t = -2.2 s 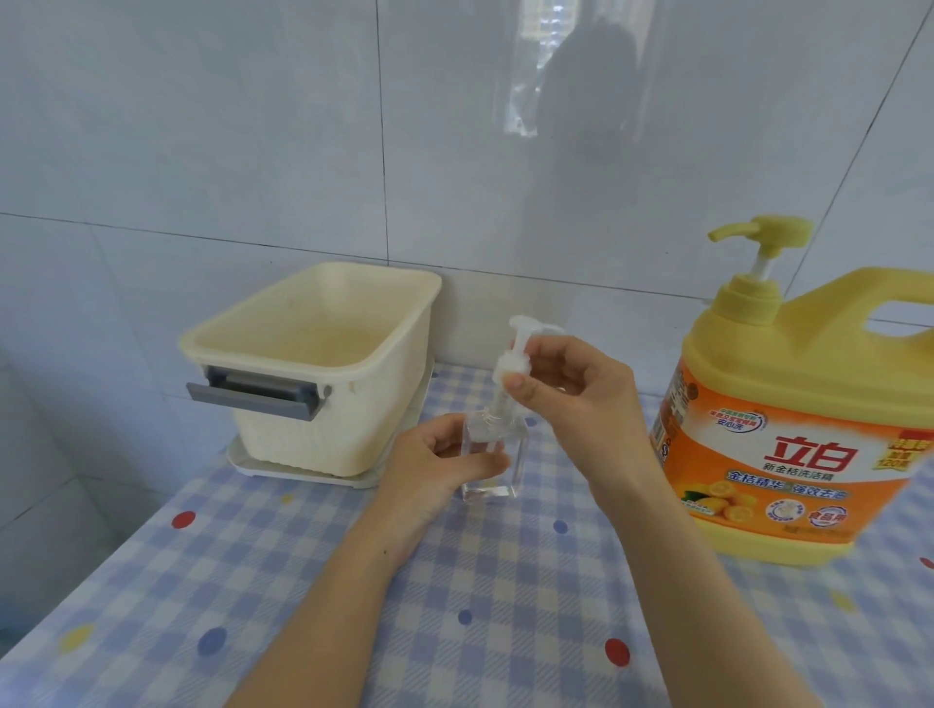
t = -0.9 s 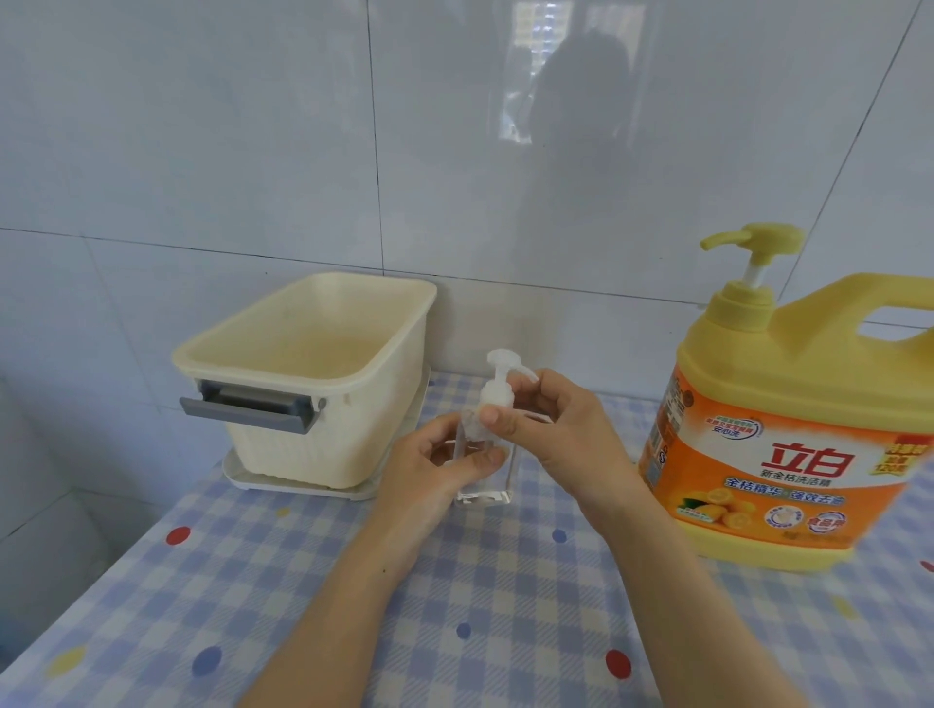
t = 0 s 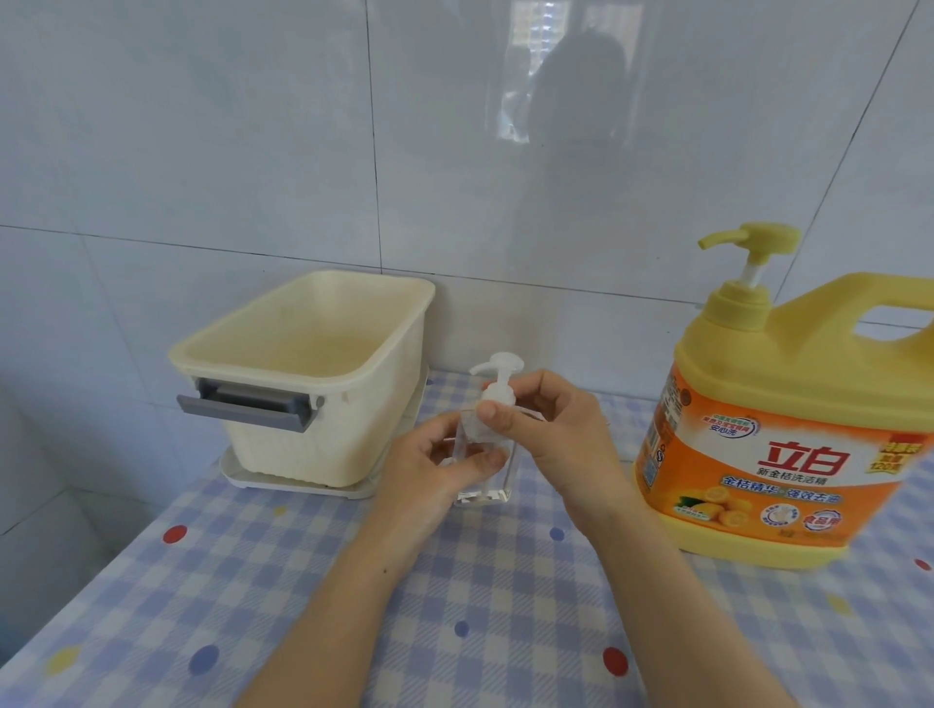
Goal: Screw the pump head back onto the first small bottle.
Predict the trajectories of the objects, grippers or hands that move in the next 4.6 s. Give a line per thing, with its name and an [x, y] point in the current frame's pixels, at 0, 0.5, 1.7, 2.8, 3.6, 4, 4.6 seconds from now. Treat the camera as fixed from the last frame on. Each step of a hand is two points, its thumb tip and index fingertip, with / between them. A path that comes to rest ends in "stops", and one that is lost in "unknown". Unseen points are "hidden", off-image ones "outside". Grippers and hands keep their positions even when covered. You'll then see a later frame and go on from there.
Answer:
right hand: [480, 406]/[491, 397] [484, 408]/[478, 391] [482, 418]/[489, 406] [481, 420]/[490, 399] [485, 407]/[488, 405] [490, 411]/[473, 397] [484, 402]/[480, 397]

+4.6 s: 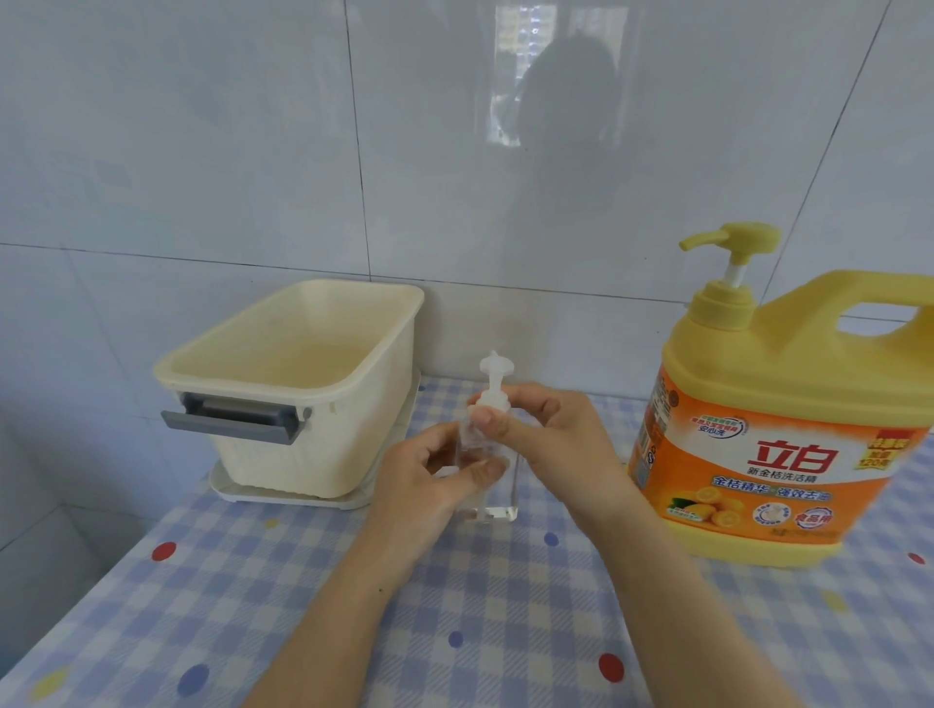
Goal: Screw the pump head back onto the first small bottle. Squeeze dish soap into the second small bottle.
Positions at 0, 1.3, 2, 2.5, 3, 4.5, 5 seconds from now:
small clear square bottle: [489, 476] [459, 453] [467, 437] [479, 439] stops
white pump head: [493, 390] [468, 392] [459, 370] stops
left hand: [504, 457]/[498, 430] [478, 441]/[458, 409] [472, 415]/[430, 351] [663, 493]/[661, 420] [625, 461]/[643, 404] [594, 450]/[560, 399] [629, 449]/[594, 392]
right hand: [473, 409]/[470, 403] [447, 405]/[458, 383] [565, 383]/[533, 359] [781, 350]/[716, 329] [793, 361]/[728, 342] [657, 449]/[631, 389] outside/[907, 157]

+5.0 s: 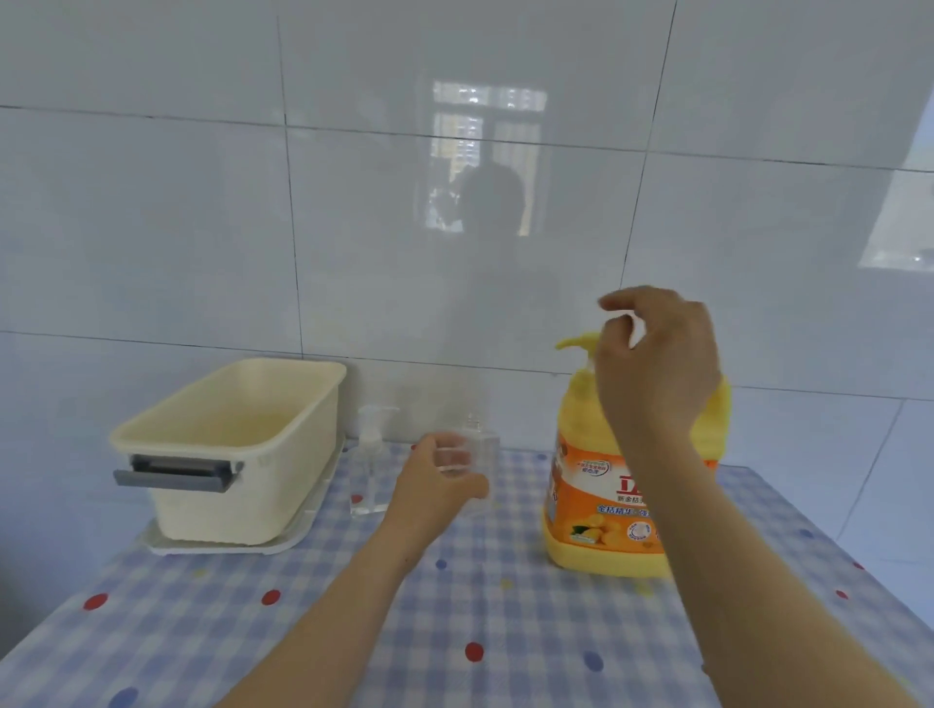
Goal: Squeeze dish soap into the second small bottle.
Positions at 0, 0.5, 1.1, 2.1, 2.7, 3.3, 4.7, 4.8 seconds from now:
small clear square bottle: [467, 467] [478, 430] [465, 406] [457, 391] [481, 387] [477, 384] [468, 400] [471, 397]
large yellow dish soap jug: [628, 470] [630, 468] [582, 480] stops
left hand: [490, 482]/[468, 441] [501, 445]/[489, 405] [493, 429]/[481, 381] [472, 413]/[474, 367] [499, 407]/[490, 361] [489, 396]/[509, 370] [496, 410]/[495, 380] [497, 405]/[493, 374]
right hand: [630, 319]/[605, 295] [638, 336]/[638, 373] [589, 342]/[583, 353] [506, 337]/[506, 339] [504, 308]/[497, 319] [520, 316]/[513, 321] [512, 339]/[501, 350] [512, 329]/[501, 342]

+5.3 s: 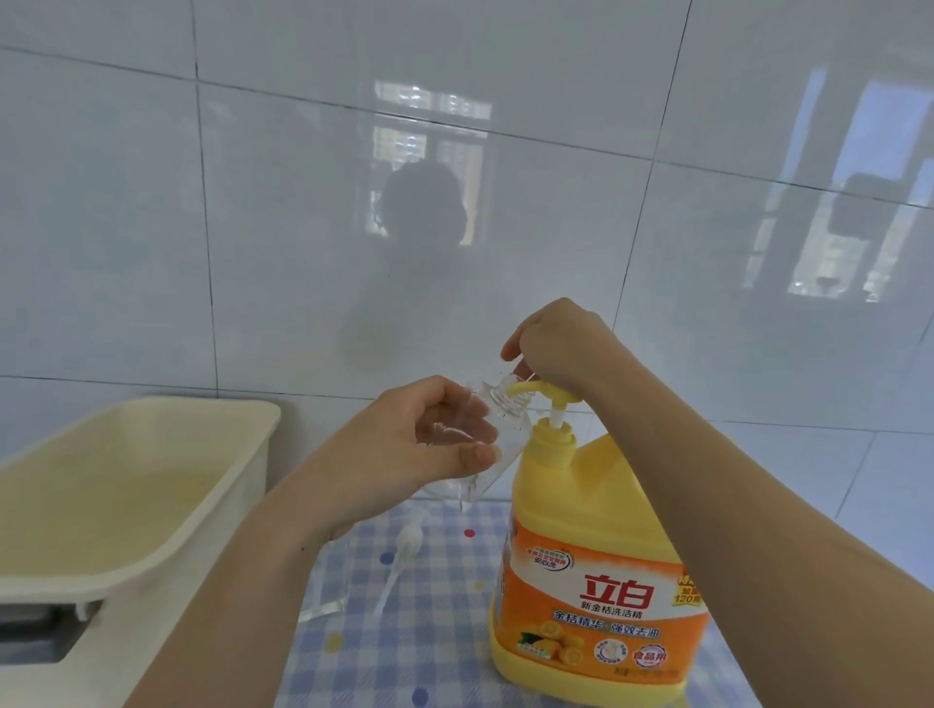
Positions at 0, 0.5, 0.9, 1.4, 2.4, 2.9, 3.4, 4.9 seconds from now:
small clear square bottle: [474, 442] [466, 471] [467, 471] [472, 457] [463, 471] [469, 478] stops
left hand: [501, 451]/[491, 416] [484, 487]/[480, 443] [487, 485]/[483, 444] [498, 470]/[492, 432] [495, 487]/[495, 445] [451, 560]/[494, 474] [465, 549]/[493, 468] [452, 554]/[486, 477]
right hand: [533, 354]/[507, 361] [516, 378]/[502, 388] [505, 397]/[513, 389] [516, 351]/[496, 366] unknown

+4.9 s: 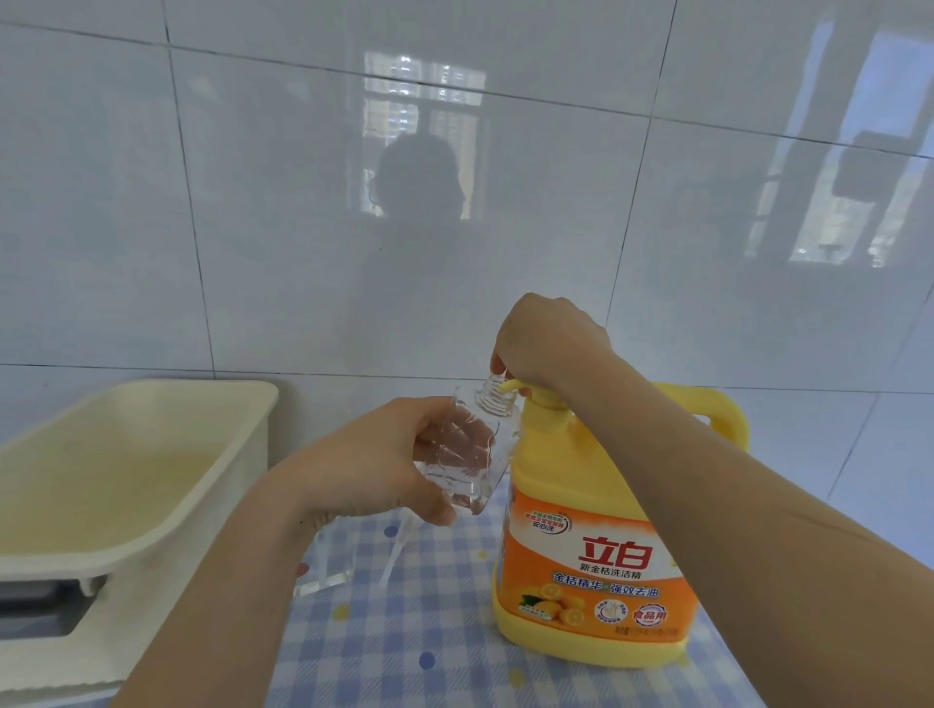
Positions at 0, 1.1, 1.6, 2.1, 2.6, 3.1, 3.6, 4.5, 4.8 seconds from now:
small clear square bottle: [470, 447] [478, 429] [469, 452] [469, 452] [473, 443] [477, 431] [470, 450] stops
left hand: [453, 522]/[486, 447] [482, 496]/[501, 422] [470, 514]/[493, 446] [474, 518]/[496, 444] [475, 512]/[498, 440] [488, 495]/[503, 423] [474, 514]/[495, 446] [472, 517]/[492, 446] [481, 514]/[498, 441]
right hand: [517, 346]/[495, 354] [526, 312]/[501, 319] [520, 349]/[497, 356] [514, 350]/[500, 355] [515, 334]/[499, 339] [517, 318]/[497, 325] [523, 357]/[516, 362] [511, 349]/[503, 359] [512, 347]/[499, 357]

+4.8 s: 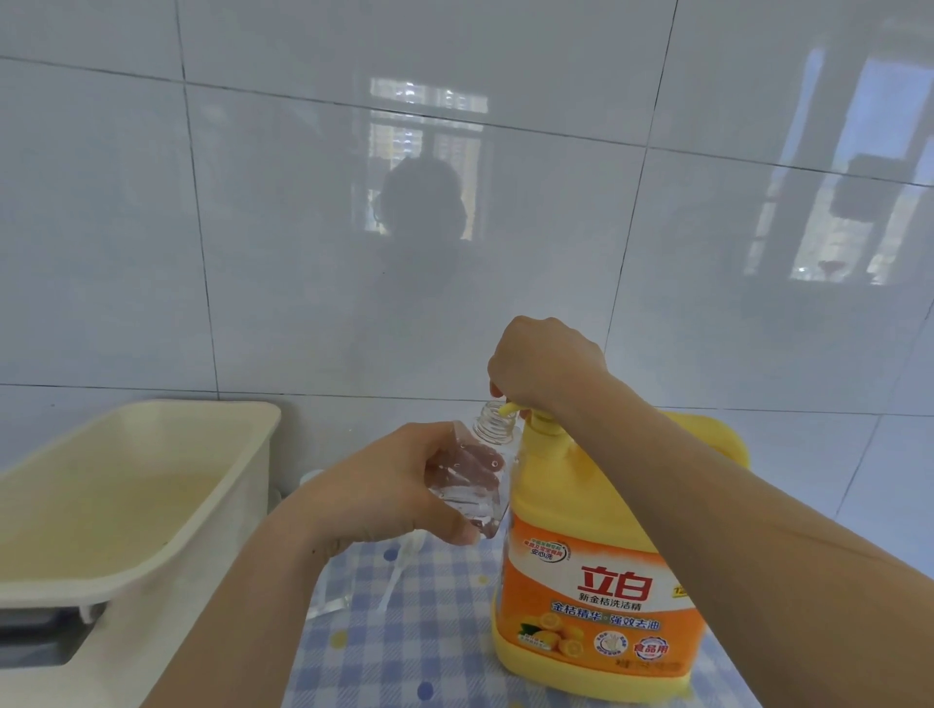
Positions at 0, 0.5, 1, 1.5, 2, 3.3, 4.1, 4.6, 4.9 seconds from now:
small clear square bottle: [473, 472] [476, 456] [471, 463] [468, 477] [469, 473] [481, 457] [485, 467] [480, 498] [483, 492]
large yellow dish soap jug: [604, 559] [604, 559] [604, 559] [604, 559] [604, 559] [604, 559] [615, 541] stops
left hand: [480, 540]/[498, 465] [492, 514]/[503, 444] [492, 520]/[501, 452] [480, 540]/[494, 465] [474, 498]/[478, 455] [515, 487]/[489, 428] [502, 496]/[485, 440] [499, 520]/[494, 462] [503, 515]/[493, 451]
right hand: [512, 370]/[500, 381] [518, 341]/[500, 347] [516, 357]/[507, 366] [515, 377]/[509, 385] [512, 376]/[497, 382] [569, 358]/[566, 371] [568, 368]/[561, 376] [553, 395]/[563, 416] [553, 390]/[558, 408]

